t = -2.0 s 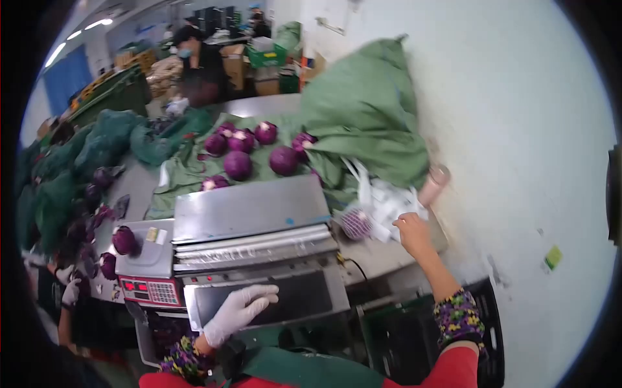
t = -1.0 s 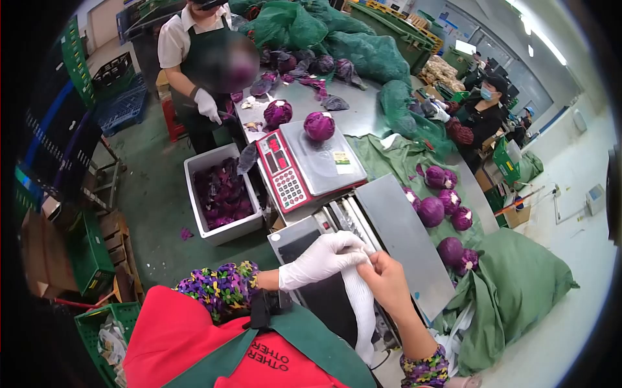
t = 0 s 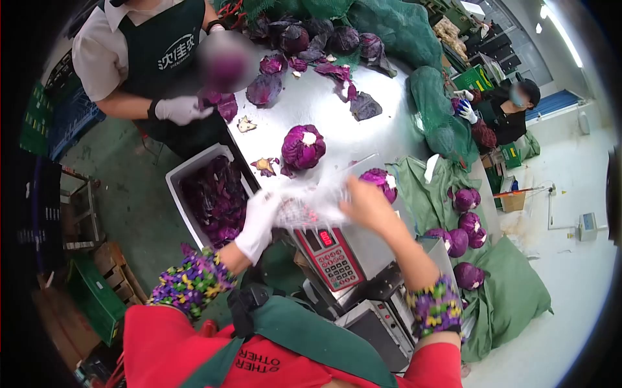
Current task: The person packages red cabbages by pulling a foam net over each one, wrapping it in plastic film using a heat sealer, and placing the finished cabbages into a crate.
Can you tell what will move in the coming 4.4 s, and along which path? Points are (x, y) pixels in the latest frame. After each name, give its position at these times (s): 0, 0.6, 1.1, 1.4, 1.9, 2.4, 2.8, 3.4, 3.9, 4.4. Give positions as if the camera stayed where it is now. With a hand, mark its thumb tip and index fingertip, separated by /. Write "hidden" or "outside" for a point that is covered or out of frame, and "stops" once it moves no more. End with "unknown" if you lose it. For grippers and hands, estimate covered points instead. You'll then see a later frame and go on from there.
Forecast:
red cabbage: (303, 147) (295, 150) (299, 278) (385, 323) (469, 318) (457, 320) (457, 320) (451, 313) (412, 362) (393, 363)
white foam net: (309, 206) (294, 172) (303, 269) (375, 323) (469, 319) (455, 321) (455, 321) (451, 312) (411, 362) (392, 362)
clear plastic film: hidden hidden hidden hidden hidden hidden (419, 336) (442, 318) (416, 353) (390, 362)
left hand: (285, 194)/(288, 192) (288, 169)/(285, 145) (272, 207)/(309, 215) (373, 290)/(398, 270) (486, 306)/(483, 299) (447, 307)/(459, 300) (415, 320)/(423, 320) (437, 319)/(468, 302) (432, 344)/(417, 356) (377, 363)/(372, 355)
right hand: (341, 202)/(347, 188) (335, 162)/(332, 165) (368, 239)/(349, 243) (404, 299)/(374, 295) (483, 315)/(476, 303) (462, 335)/(472, 326) (430, 351)/(432, 349) (451, 315)/(461, 303) (419, 377)/(405, 367) (396, 384)/(388, 376)

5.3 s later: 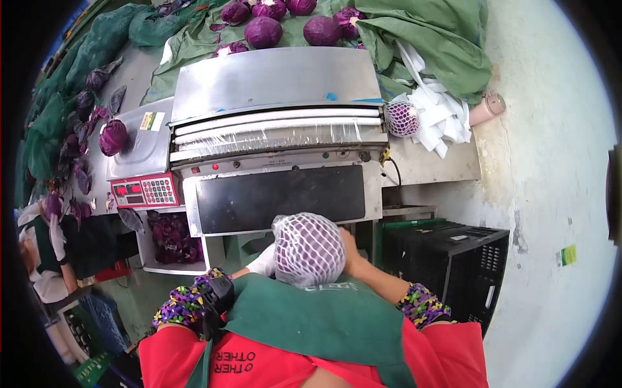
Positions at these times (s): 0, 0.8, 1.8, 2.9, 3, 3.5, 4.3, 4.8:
red cabbage: (309, 249) (224, 306) (485, 289) (468, 261) stops
white foam net: (309, 249) (224, 306) (485, 289) (468, 261) stops
clear plastic film: (309, 249) (226, 305) (485, 289) (468, 261) stops
left hand: (297, 234)/(308, 242) (210, 274)/(230, 271) (324, 282)/(317, 279) (297, 275)/(297, 277) (294, 276)/(293, 272) (355, 291)/(352, 291) (365, 306)/(361, 297) (367, 305)/(360, 298)
right hand: (316, 244)/(320, 236) (223, 262)/(230, 258) (497, 293)/(495, 277) (360, 274)/(359, 262) (357, 264)/(350, 253) (399, 315)/(396, 317) (377, 328)/(385, 324) (370, 316)/(373, 303)

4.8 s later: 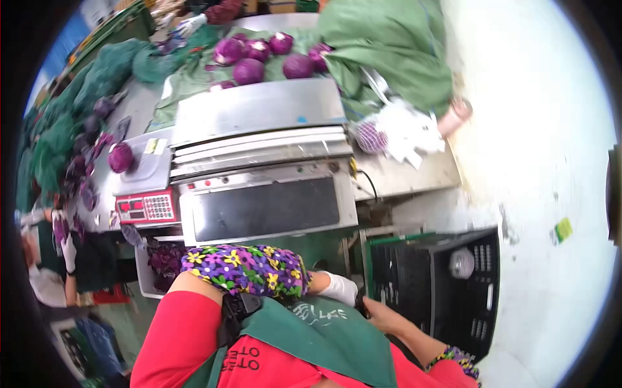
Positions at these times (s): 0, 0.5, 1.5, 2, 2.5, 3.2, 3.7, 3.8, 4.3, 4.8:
white foam net: hidden hidden hidden hidden hidden hidden (379, 86) (379, 87) (280, 87) (187, 197)
left hand: (353, 308)/(347, 303) (351, 309)/(358, 306) (354, 302)/(362, 293) (353, 303)/(360, 293) (345, 299)/(353, 291) (326, 268)/(332, 268) (199, 206)/(205, 197) (202, 213)/(205, 204) (231, 164)/(191, 131) (144, 184)/(138, 175)
right hand: (357, 319)/(359, 307) (367, 319)/(374, 308) (350, 295)/(356, 286) (342, 294)/(348, 281) (344, 306)/(345, 295) (325, 296)/(325, 288) (384, 103)/(389, 99) (382, 105)/(386, 101) (290, 87)/(278, 76) (160, 172)/(170, 180)

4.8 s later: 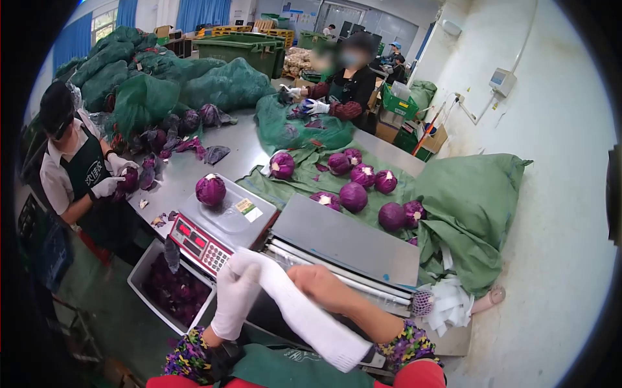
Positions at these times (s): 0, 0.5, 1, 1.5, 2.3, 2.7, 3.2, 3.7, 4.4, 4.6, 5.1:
red cabbage: (211, 190) (211, 190) (211, 190) (201, 198) (349, 255) (361, 237) (352, 234) (349, 243) (350, 241) (350, 241) (350, 234)
white foam net: (299, 310) (167, 281) (206, 213) (198, 186) (361, 255) (367, 238) (354, 235) (350, 243) (350, 243) (350, 243) (350, 234)
red cabbage in foam net: (422, 304) (422, 304) (422, 304) (422, 304) (422, 304) (422, 296) (442, 274) (378, 256) (382, 257) (382, 257) (383, 249)
clear plastic film: hidden hidden hidden hidden hidden hidden hidden (338, 285) (348, 286) (371, 270) (357, 252)
left hand: (260, 271)/(256, 257) (203, 241)/(202, 233) (194, 209)/(198, 211) (181, 187)/(204, 192) (314, 230)/(326, 224) (353, 219)/(347, 220) (346, 220)/(343, 220) (339, 225)/(339, 225) (307, 265)/(311, 267) (309, 239)/(320, 240) (342, 233)/(343, 220)
right hand: (287, 278)/(285, 284) (208, 246)/(215, 239) (231, 218)/(235, 215) (217, 182)/(219, 187) (372, 249)/(368, 232) (414, 309)/(423, 288) (456, 275)/(445, 268) (386, 239)/(378, 252) (397, 299)/(398, 298) (434, 280)/(435, 276) (387, 256)/(392, 245)

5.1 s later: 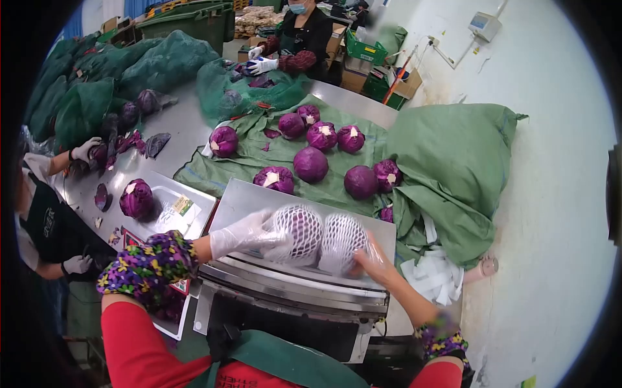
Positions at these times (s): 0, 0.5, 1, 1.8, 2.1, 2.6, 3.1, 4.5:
red cabbage: (294, 235) (291, 244) (271, 330) (269, 354) (279, 359) (267, 387) outside hidden
white foam net: (294, 235) (291, 244) (271, 330) (269, 354) (279, 359) (267, 386) outside hidden
red cabbage in foam net: (343, 244) (338, 253) (312, 343) (312, 363) (318, 364) outside outside outside
clear plastic film: (311, 250) (306, 255) (273, 322) (283, 357) (298, 361) outside outside outside
left hand: (284, 234)/(287, 211) (266, 246)/(288, 240) (263, 338)/(283, 323) (212, 322)/(218, 336) (256, 356)/(260, 360) (269, 359)/(282, 356) (386, 383)/(391, 375) (340, 372)/(340, 372)
right hand: (351, 250)/(357, 232) (356, 258)/(352, 238) (340, 330)/(328, 333) (372, 357)/(364, 366) (328, 369)/(326, 378) outside/(306, 380) outside outside

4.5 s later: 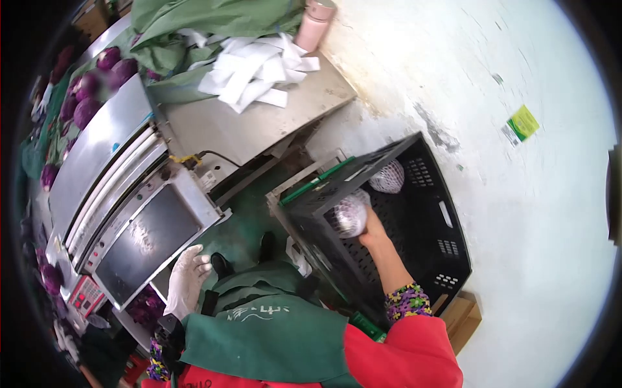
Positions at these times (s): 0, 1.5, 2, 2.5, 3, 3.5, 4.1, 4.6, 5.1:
red cabbage: (52, 279) (52, 279) (52, 279) (52, 279) (52, 279) (52, 279) (59, 267) (76, 327) (37, 220)
white foam net: hidden (202, 38) (102, 39) (68, 272) (61, 319) (62, 317) (54, 270) (67, 325) (31, 228)
left hand: (191, 251)/(200, 249) (64, 275)/(69, 271) (65, 288)/(66, 283) (56, 277)/(55, 271) unknown
right hand: (363, 205)/(359, 204) (207, 42)/(217, 34) (100, 43)/(106, 33) (60, 270)/(59, 262) (55, 310)/(57, 309) (56, 307)/(55, 302) (47, 253)/(51, 256) (50, 295)/(54, 299) unknown

